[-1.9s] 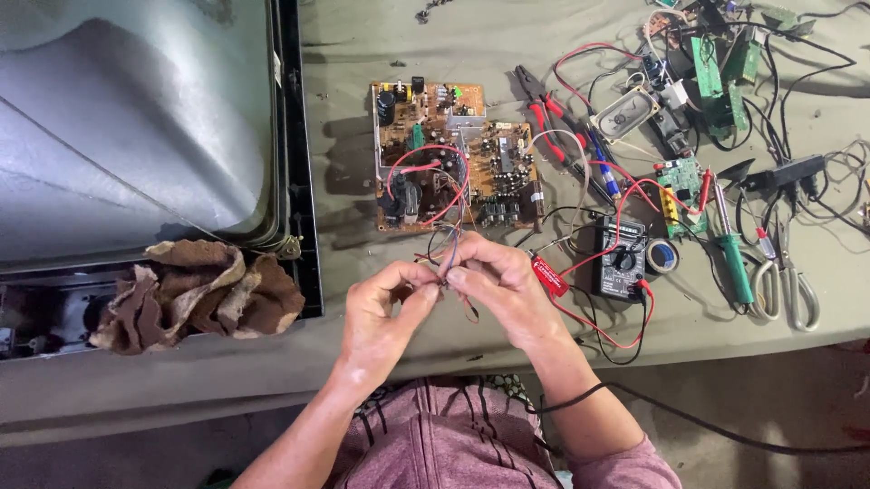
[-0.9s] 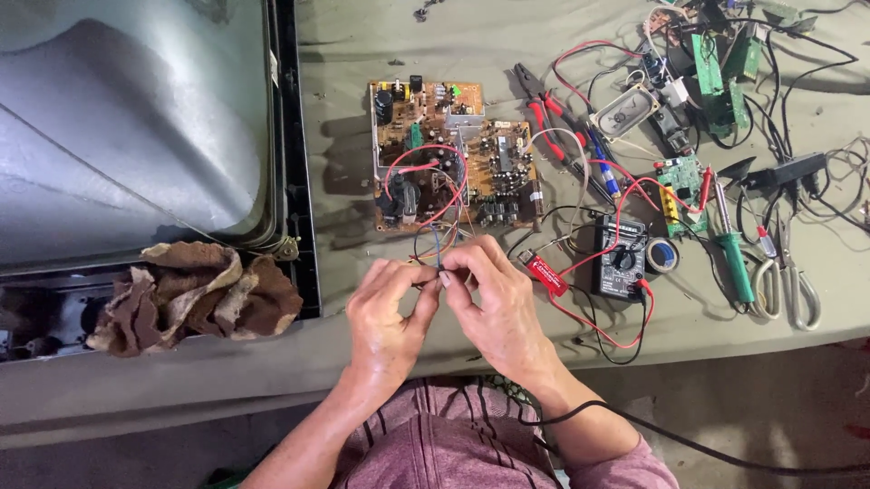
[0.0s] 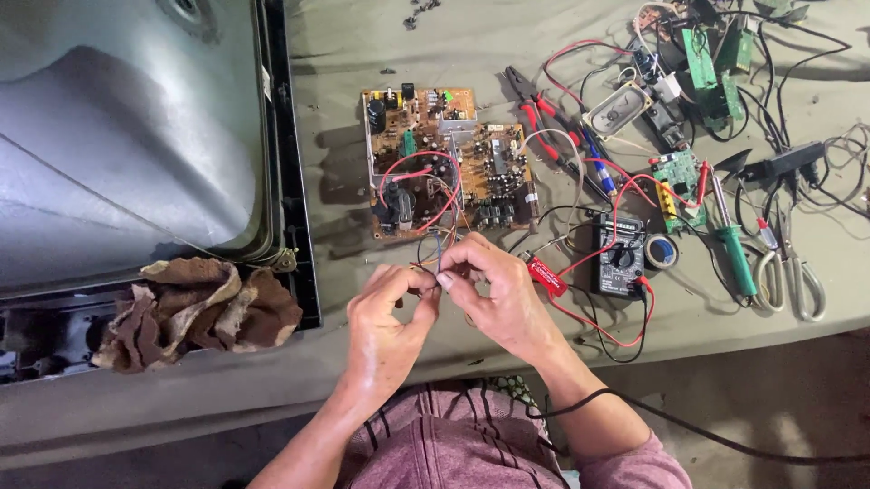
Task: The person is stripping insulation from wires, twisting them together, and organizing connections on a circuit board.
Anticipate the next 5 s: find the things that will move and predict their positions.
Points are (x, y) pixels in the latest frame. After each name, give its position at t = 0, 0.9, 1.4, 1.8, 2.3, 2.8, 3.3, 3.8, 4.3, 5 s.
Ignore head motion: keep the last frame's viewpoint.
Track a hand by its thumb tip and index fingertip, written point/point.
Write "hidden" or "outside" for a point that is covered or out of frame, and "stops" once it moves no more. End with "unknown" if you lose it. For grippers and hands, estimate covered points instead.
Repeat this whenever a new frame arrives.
bundle of thin multicolored wires: (440, 264) (434, 284) (436, 285) (439, 288) (435, 276) (426, 266) (422, 265) (416, 265) (419, 273) (418, 275)
left hand: (433, 287)/(436, 295) (432, 296)/(432, 296) (438, 300)/(437, 297) (437, 297)/(441, 292) (433, 294)/(433, 289) (417, 284)/(423, 283) (406, 279)/(420, 273) (412, 279)/(411, 275) (417, 282)/(413, 278) (412, 271)/(406, 276)
right hand: (443, 276)/(441, 270) (432, 291)/(428, 291) (441, 288)/(426, 288) (440, 288)/(431, 285) (436, 281)/(425, 275) (429, 272)/(436, 274) (420, 276)/(428, 282) (415, 290)/(424, 293) (432, 295)/(434, 290) (434, 281)/(433, 288)

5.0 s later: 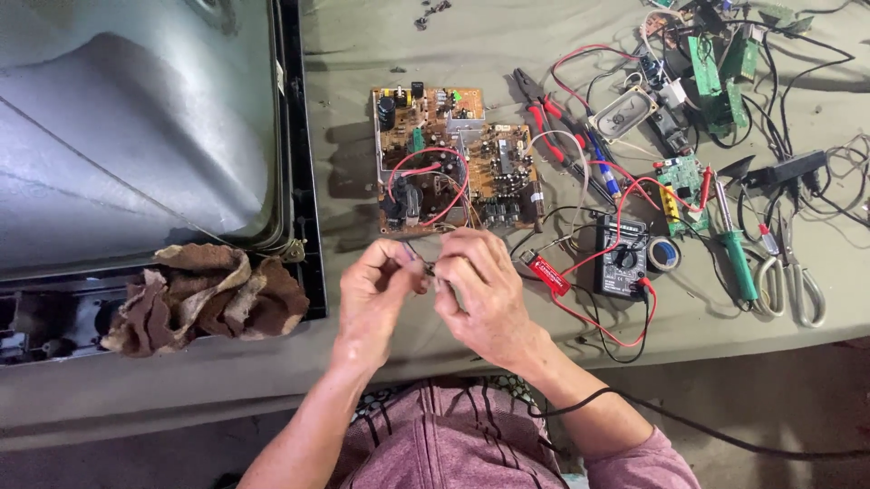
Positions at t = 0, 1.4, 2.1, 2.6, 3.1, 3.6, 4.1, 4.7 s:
bundle of thin multicolored wires: (427, 266) (440, 268) (439, 267) (448, 272) (449, 260) (446, 268) (445, 263) (444, 270)
left hand: (421, 263)/(415, 268) (431, 275)/(431, 278) (425, 271)/(428, 281) (433, 280)/(444, 287) (436, 272)/(444, 277) (435, 282)/(437, 284) (431, 275)/(439, 283) (426, 288)/(434, 294)
right hand: (443, 272)/(442, 279) (451, 269)/(446, 266) (452, 278)/(447, 285) (460, 284)/(450, 278) (456, 275)/(450, 275) stops

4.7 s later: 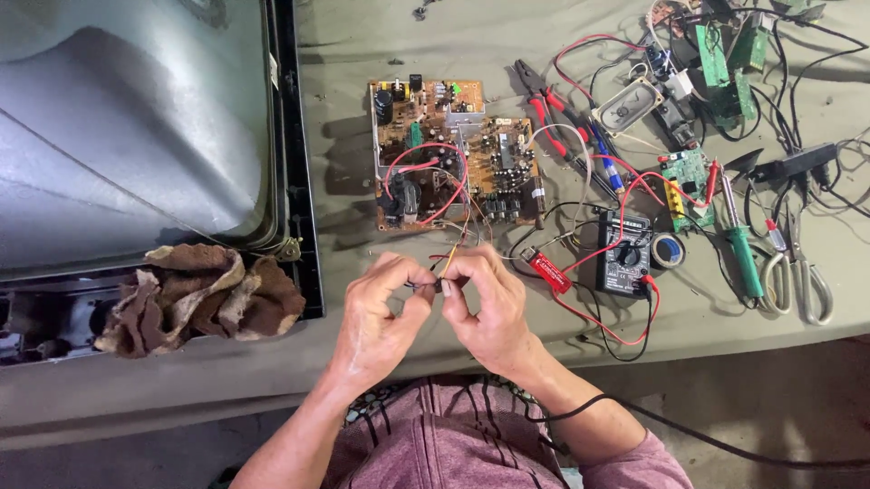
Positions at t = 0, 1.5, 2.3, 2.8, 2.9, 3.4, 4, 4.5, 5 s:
left hand: (423, 287)/(431, 293) (424, 278)/(423, 274) (433, 295)/(432, 293) (427, 277)/(428, 280) (428, 281)/(430, 281) (431, 285)/(425, 289) (422, 287)/(420, 293) (422, 291)/(424, 289) (427, 287)/(429, 284)
right hand: (451, 274)/(446, 279) (446, 271)/(438, 278) (452, 262)/(448, 268) (446, 271)/(445, 278) (448, 272)/(445, 280) (452, 284)/(444, 283) (436, 291)/(437, 290) (446, 285)/(446, 284) (447, 284)/(444, 282)

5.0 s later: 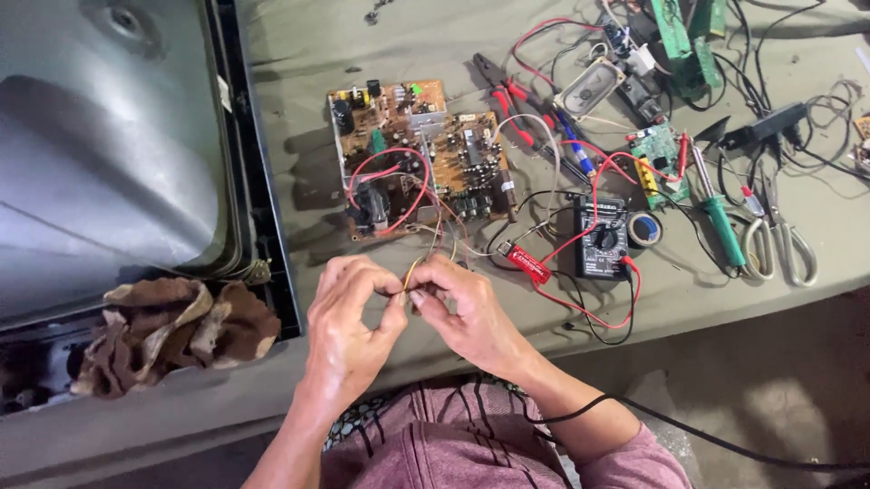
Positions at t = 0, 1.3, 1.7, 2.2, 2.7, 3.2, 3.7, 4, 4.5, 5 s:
left hand: (392, 298)/(393, 296) (396, 294)/(396, 292) (397, 285)/(398, 289) (399, 287)/(400, 285) (395, 290)/(394, 293) (391, 291)/(393, 292) (390, 283)/(381, 273) (396, 286)/(391, 288) (393, 286)/(384, 296) (395, 288)/(387, 301)
right hand: (414, 293)/(410, 292) (414, 283)/(404, 282) (421, 278)/(415, 282) (423, 284)/(415, 287) (426, 285)/(415, 289) (425, 284)/(414, 288) (427, 280)/(417, 281) (423, 281)/(415, 279) (410, 283)/(401, 288) (413, 295)/(405, 303)

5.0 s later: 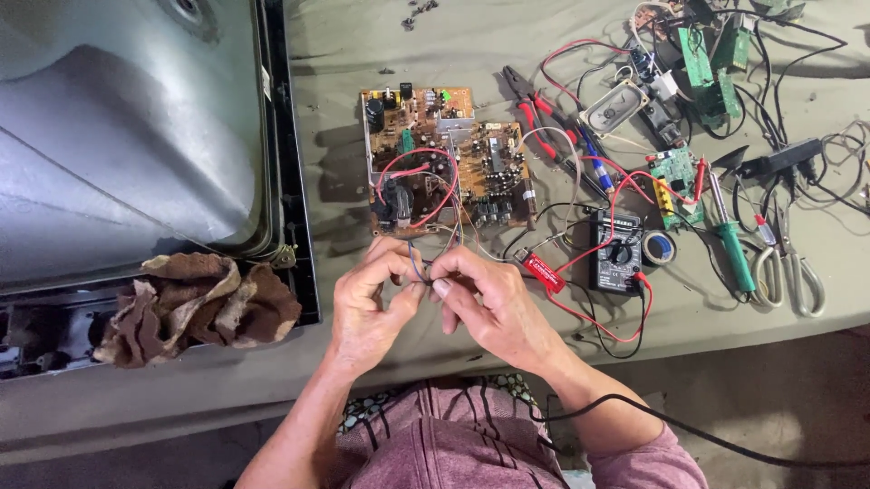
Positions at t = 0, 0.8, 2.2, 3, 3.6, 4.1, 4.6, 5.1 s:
bundle of thin multicolored wires: (427, 277) (427, 273) (425, 273) (431, 270) (438, 268) (459, 254) (457, 258) (456, 263)
left hand: (424, 278)/(417, 290) (425, 277)/(418, 283) (421, 279)/(413, 287) (419, 277)/(421, 278) (423, 280)/(420, 284) (441, 272)/(441, 270) (444, 272)/(441, 270) (449, 274)/(444, 283)
right hand: (443, 286)/(435, 292) (446, 276)/(436, 277) (446, 279)/(437, 279) (448, 260)/(432, 260) (443, 273)/(436, 268) (468, 260)/(464, 260) (466, 263)/(464, 266) (468, 266)/(455, 261)

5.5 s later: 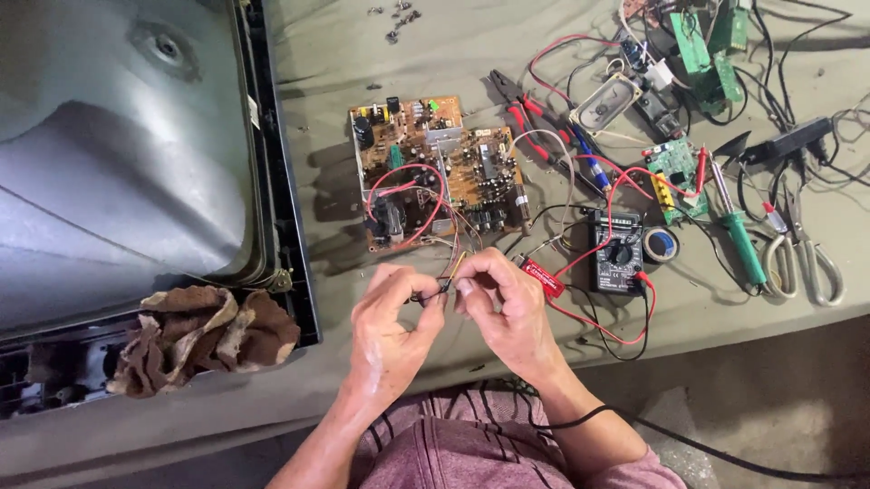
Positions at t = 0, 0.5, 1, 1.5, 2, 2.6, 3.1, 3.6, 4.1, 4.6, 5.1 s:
bundle of thin multicolored wires: (447, 283) (445, 286) (439, 278) (424, 278) (434, 274) (449, 280) (443, 284) (442, 284) (442, 283) (446, 283) (452, 284)
left hand: (439, 293)/(437, 302) (428, 304)/(432, 297) (421, 282)/(425, 285) (414, 282)/(425, 293) (412, 277)/(419, 279) (440, 284)/(440, 296) (434, 289)/(431, 297) (434, 291)/(430, 294) (436, 291)/(431, 290) (436, 290)/(435, 293) (439, 293)/(442, 298)
right hand: (465, 279)/(460, 281) (463, 283)/(452, 267) (452, 273)/(448, 272) (445, 271)/(430, 276) (441, 286)/(433, 289) (460, 276)/(448, 278) (455, 283)/(445, 280) (450, 286)/(450, 288) (453, 284)/(445, 290) (461, 284)/(451, 290) (459, 289)/(458, 295)

